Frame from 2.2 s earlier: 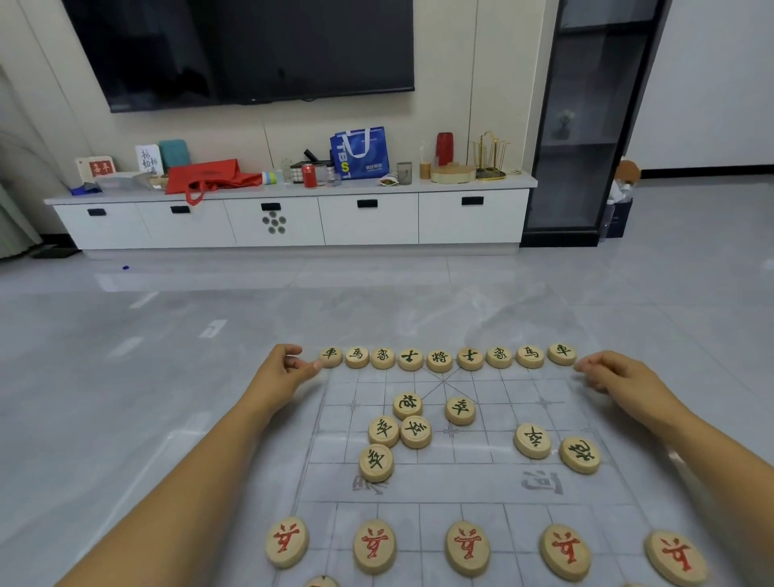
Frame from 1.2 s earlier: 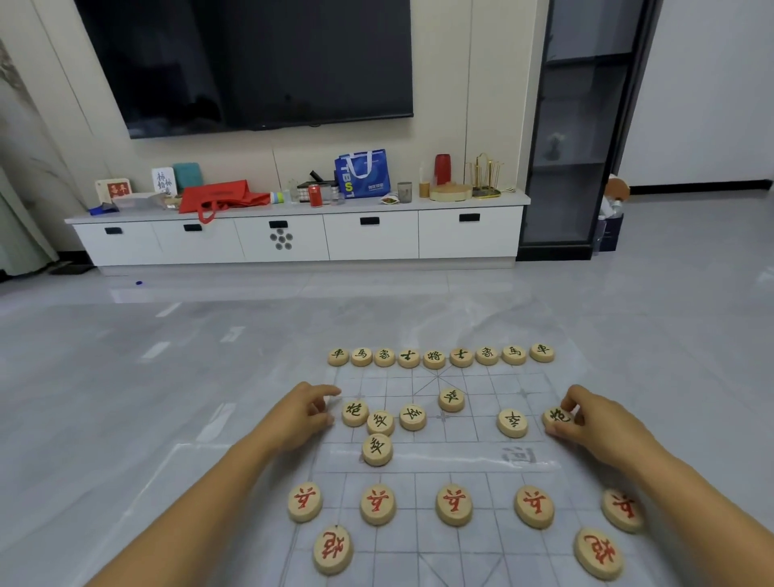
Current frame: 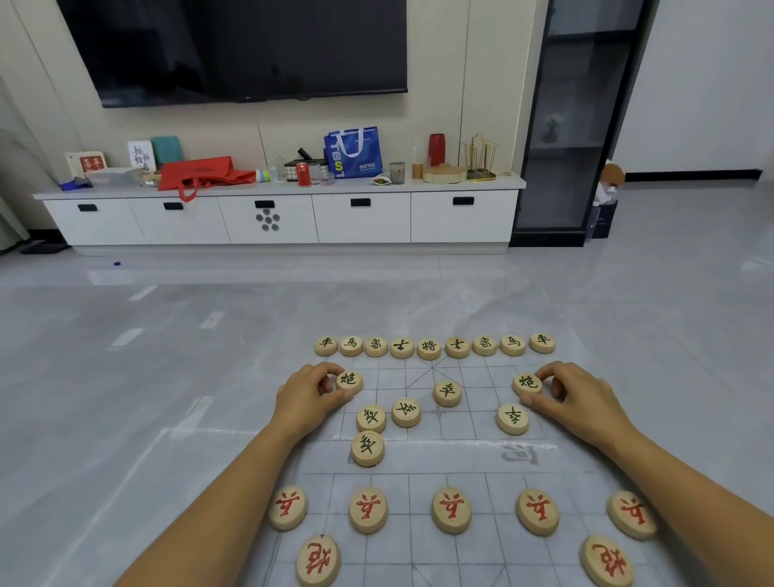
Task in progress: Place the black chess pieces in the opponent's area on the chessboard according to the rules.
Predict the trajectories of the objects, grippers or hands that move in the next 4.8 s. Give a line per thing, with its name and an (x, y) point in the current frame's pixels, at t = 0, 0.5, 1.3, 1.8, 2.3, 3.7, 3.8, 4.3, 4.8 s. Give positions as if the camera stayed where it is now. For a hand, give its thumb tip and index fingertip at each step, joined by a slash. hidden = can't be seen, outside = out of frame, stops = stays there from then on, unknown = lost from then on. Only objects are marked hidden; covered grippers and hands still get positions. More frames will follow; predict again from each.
round wooden black soldier piece (卒): (371, 419) (371, 419) (371, 419) (371, 419) (371, 419) (316, 408) stops
round wooden black soldier piece (卒): (368, 448) (368, 448) (368, 448) (368, 448) (368, 448) (421, 423) (419, 421) (378, 409) (378, 408)
left hand: (351, 386)/(345, 371) (349, 389)/(345, 366) (355, 386)/(342, 375) (356, 390)/(337, 369) (339, 367)/(331, 363) (320, 417)/(310, 396) (322, 419)/(306, 401) (321, 415)/(316, 387) (320, 414)/(316, 387)
right hand: (520, 393)/(532, 379) (524, 390)/(526, 375) (523, 390)/(527, 375) (524, 388)/(527, 369) (536, 376)/(534, 364) (401, 422)/(405, 395) (399, 421)/(403, 395) (361, 409)/(371, 385) (359, 411)/(376, 387)

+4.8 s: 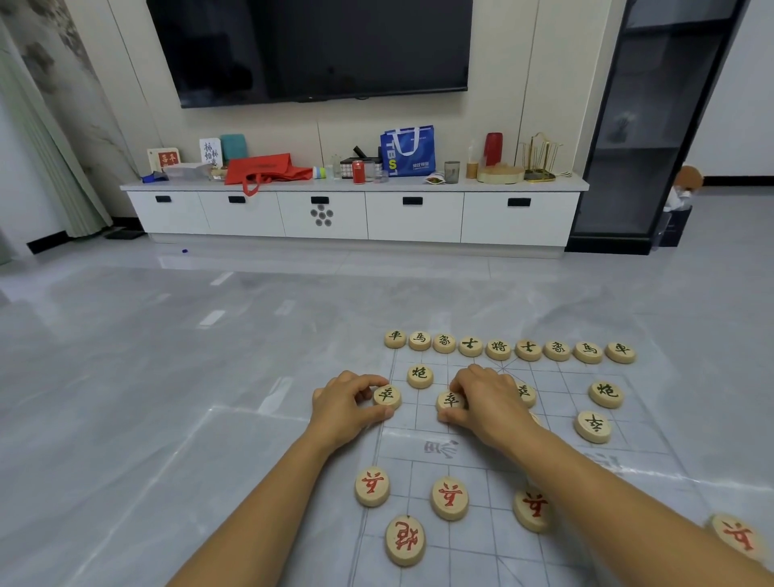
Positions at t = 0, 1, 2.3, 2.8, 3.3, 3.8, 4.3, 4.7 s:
round wooden black soldier piece (卒): (527, 408) (527, 408) (527, 408) (527, 408) (527, 408) (614, 452) (645, 452) (662, 429)
round wooden black soldier piece (卒): (522, 395) (522, 395) (522, 395) (512, 413) (508, 408) (518, 409) hidden hidden
round wooden black soldier piece (卒): (593, 426) (593, 426) (657, 434) (660, 435) (659, 435) (663, 433) (667, 434) (671, 431)
left hand: (394, 403)/(389, 377) (396, 403)/(382, 376) (503, 384)/(521, 371) (502, 411)/(523, 400) (492, 407)/(523, 387) (516, 440)/(533, 417) (562, 449)/(558, 407) (585, 430)/(563, 402)
right hand: (433, 404)/(449, 382) (546, 374)/(546, 366) (642, 447)/(652, 409) (648, 448)/(645, 416) (641, 443)/(666, 417) (642, 440)/(668, 412) (645, 440)/(673, 422) (651, 437)/(673, 412)

